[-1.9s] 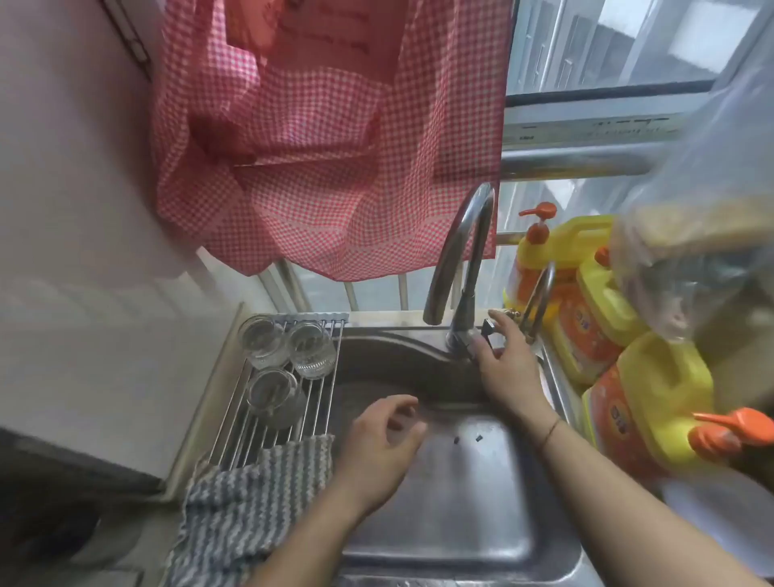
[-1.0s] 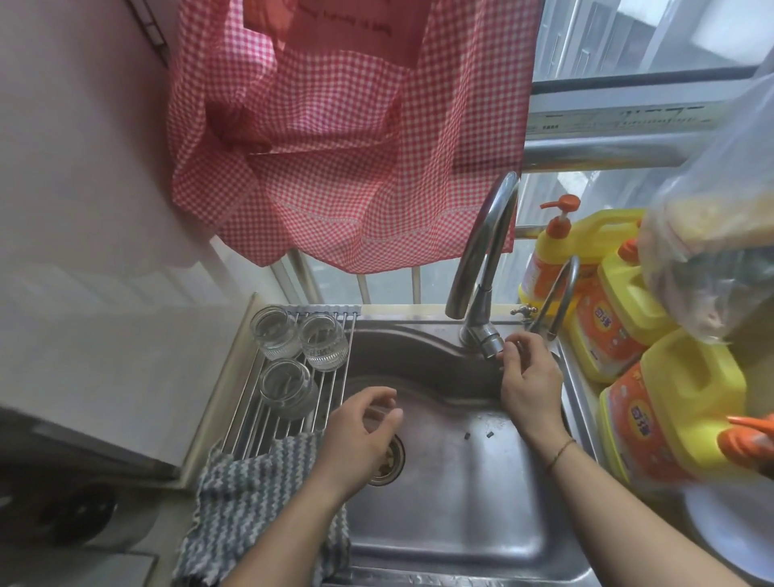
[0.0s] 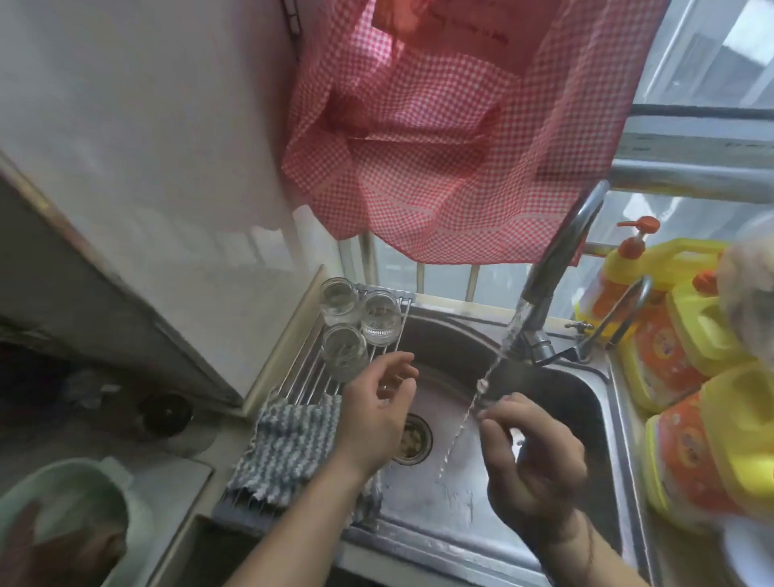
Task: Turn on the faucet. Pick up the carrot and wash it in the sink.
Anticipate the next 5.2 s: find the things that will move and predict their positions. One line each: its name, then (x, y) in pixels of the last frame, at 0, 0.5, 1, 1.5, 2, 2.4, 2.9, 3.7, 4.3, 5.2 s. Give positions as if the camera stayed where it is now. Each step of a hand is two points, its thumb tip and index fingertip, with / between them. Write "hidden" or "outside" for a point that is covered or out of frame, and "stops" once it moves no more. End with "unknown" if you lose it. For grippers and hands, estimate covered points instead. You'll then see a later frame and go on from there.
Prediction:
orange carrot: (18, 547) (18, 547) outside (61, 506) (442, 408) (489, 391) (497, 419) (505, 433) (485, 438) (489, 432)
left hand: (410, 380)/(416, 359) (112, 498)/(120, 471) (20, 570)/outside (56, 461)/outside (395, 434)/(402, 440) (478, 393)/(495, 409) (451, 367)/(475, 383) (453, 371)/(477, 385) (438, 387)/(465, 390) (442, 378)/(468, 384)
right hand: (489, 409)/(481, 423) (92, 532)/(88, 509) outside/(11, 561) (85, 553)/(55, 508) (456, 429)/(476, 406) (497, 420)/(515, 392) (505, 448)/(526, 430) (515, 489)/(527, 448) (551, 412)/(544, 407) (545, 356)/(548, 338)

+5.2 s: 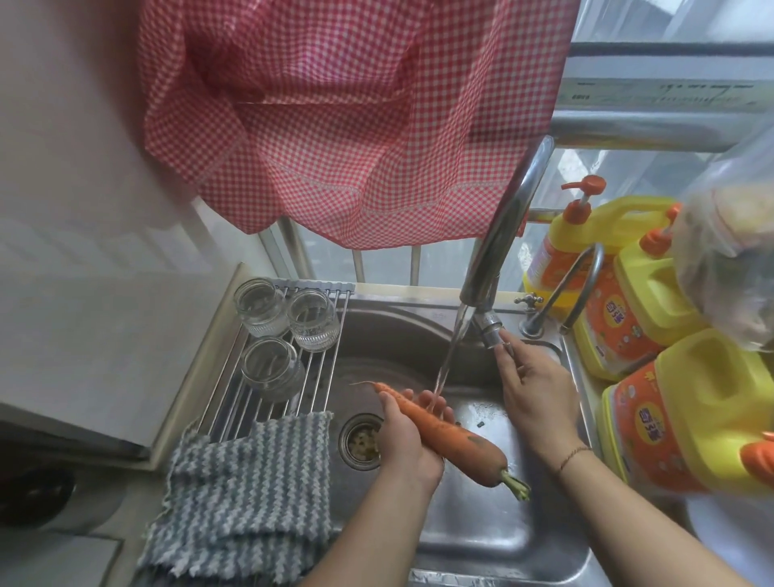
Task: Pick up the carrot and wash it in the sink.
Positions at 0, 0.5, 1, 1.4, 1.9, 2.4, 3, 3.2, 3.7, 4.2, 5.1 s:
orange carrot: (446, 438) (438, 430) (442, 441) (445, 466) (444, 463) (443, 466) (451, 452) (441, 455) (440, 449) stops
left hand: (390, 384)/(420, 387) (415, 383)/(427, 390) (411, 378)/(431, 403) (403, 390)/(424, 410) (397, 380)/(422, 400) (411, 410)/(437, 423) (425, 395)/(450, 412) (410, 396)/(438, 402) (408, 388)/(438, 394) (403, 388)/(436, 395) (410, 385)/(437, 399)
right hand: (499, 346)/(500, 325) (443, 460)/(462, 479) (452, 457)/(465, 495) (448, 497)/(466, 522) (444, 495)/(472, 511) (448, 493)/(474, 523) (451, 462)/(476, 508) (495, 370)/(519, 359) (507, 331)/(505, 356) (531, 324)/(525, 339) (548, 321)/(536, 341)

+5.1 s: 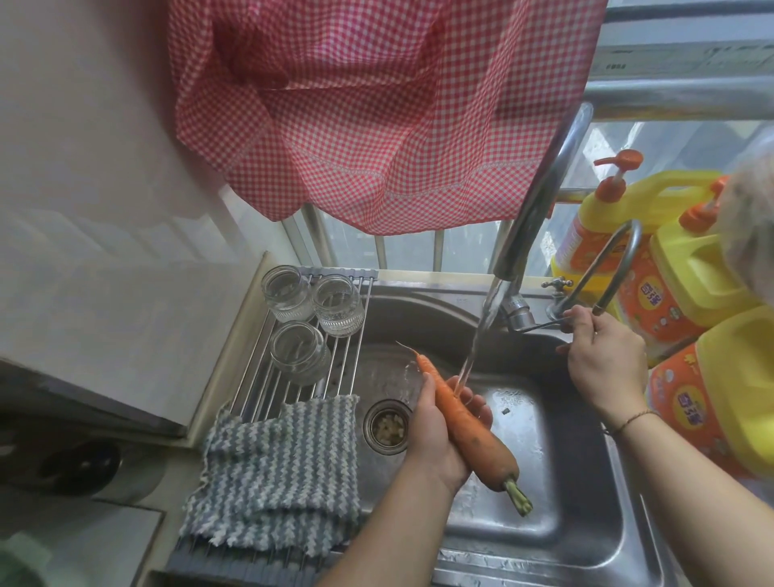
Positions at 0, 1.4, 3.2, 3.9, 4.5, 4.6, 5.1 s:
orange carrot: (469, 430) (467, 420) (484, 459) (490, 458) (502, 484) (507, 494) (511, 473)
chrome faucet lever handle: (548, 324) (568, 322) stops
left hand: (437, 368)/(464, 382) (448, 377)/(459, 393) (436, 384)/(456, 380) (432, 378)/(460, 381) (426, 379)/(440, 388) (412, 370)/(427, 380) (459, 399)/(471, 392)
right hand: (580, 302)/(567, 324) (465, 449)/(476, 471) unknown

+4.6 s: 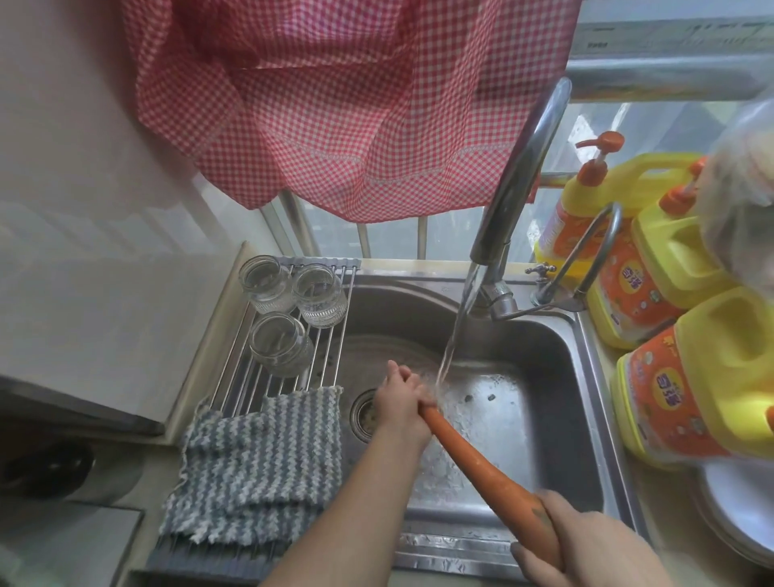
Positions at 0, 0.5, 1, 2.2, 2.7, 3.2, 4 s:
orange carrot: (490, 481) (494, 459) (452, 423) (433, 400) (419, 410) (464, 394) (410, 465)
left hand: (396, 360)/(411, 369) (442, 387)/(455, 380) (406, 364)/(439, 379) (426, 375)/(451, 391) (394, 357)/(402, 373) (452, 403)/(452, 368) (430, 460)/(426, 447)
right hand: (503, 525)/(510, 481) (503, 497)/(525, 474) (464, 468)/(488, 486) (429, 410)/(444, 432) (421, 443)/(448, 433) (484, 426)/(477, 375) (423, 389)/(418, 394)

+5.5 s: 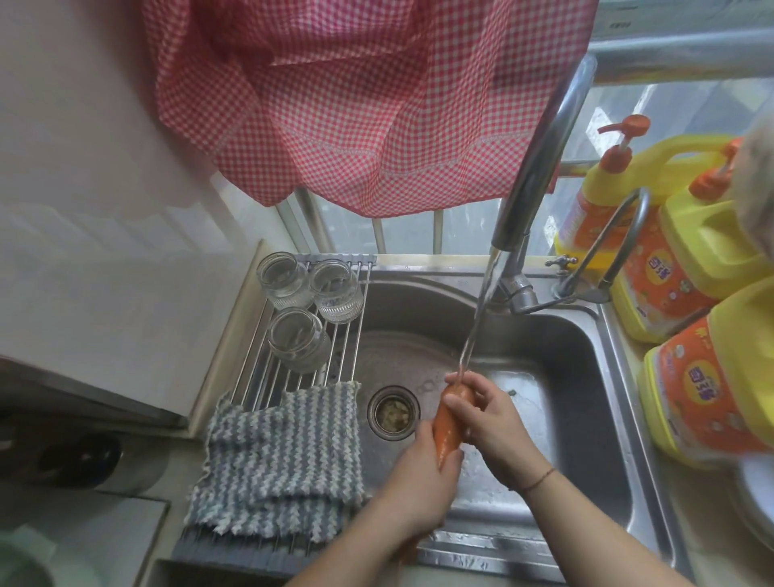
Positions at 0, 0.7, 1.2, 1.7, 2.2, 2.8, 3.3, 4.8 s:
orange carrot: (443, 442) (443, 434) (442, 431) (441, 424) (437, 427) (440, 423) (447, 414) (481, 406)
left hand: (458, 443)/(446, 426) (455, 442)/(444, 421) (453, 446)/(447, 423) (452, 437)/(445, 412) (446, 442)/(441, 418) (449, 439)/(444, 418) (462, 406)/(452, 430) (463, 394)/(463, 366)
right hand: (446, 399)/(442, 383) (451, 382)/(444, 389) (465, 418)/(451, 386) (461, 403)/(448, 380) (458, 408)/(440, 385) (462, 401)/(442, 382) (463, 357)/(445, 374) (484, 407)/(475, 422)

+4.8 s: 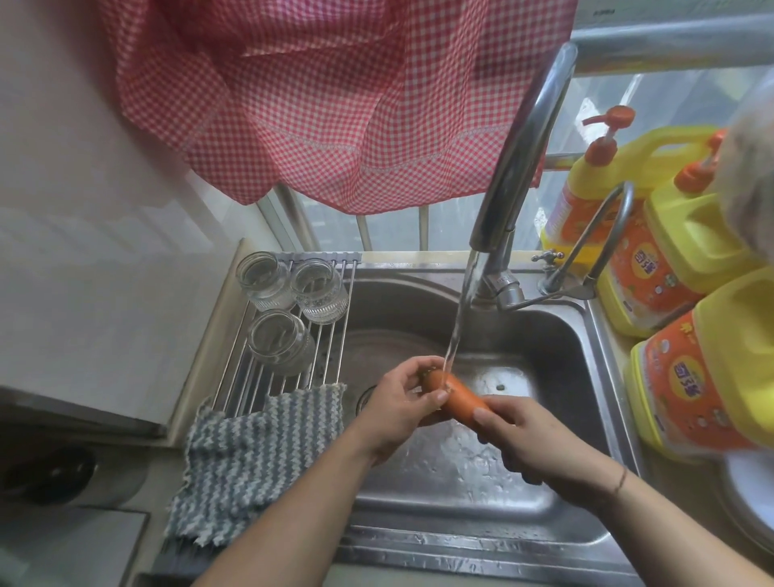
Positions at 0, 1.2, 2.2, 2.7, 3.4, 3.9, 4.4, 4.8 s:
orange carrot: (467, 407) (463, 412) (460, 408) (458, 409) (457, 402) (452, 413) (459, 411) (449, 428)
left hand: (449, 395)/(449, 366) (439, 397)/(439, 376) (446, 397)/(438, 370) (443, 391)/(433, 371) (443, 393)/(429, 365) (411, 359)/(405, 367) (451, 377)/(424, 359) (392, 367)/(419, 378)
right hand: (470, 409)/(461, 424) (461, 412)/(455, 426) (457, 407)/(458, 429) (456, 409)/(458, 425) (455, 405)/(455, 378) (440, 435)/(443, 403) (459, 430)/(473, 425) (443, 452)/(460, 459)

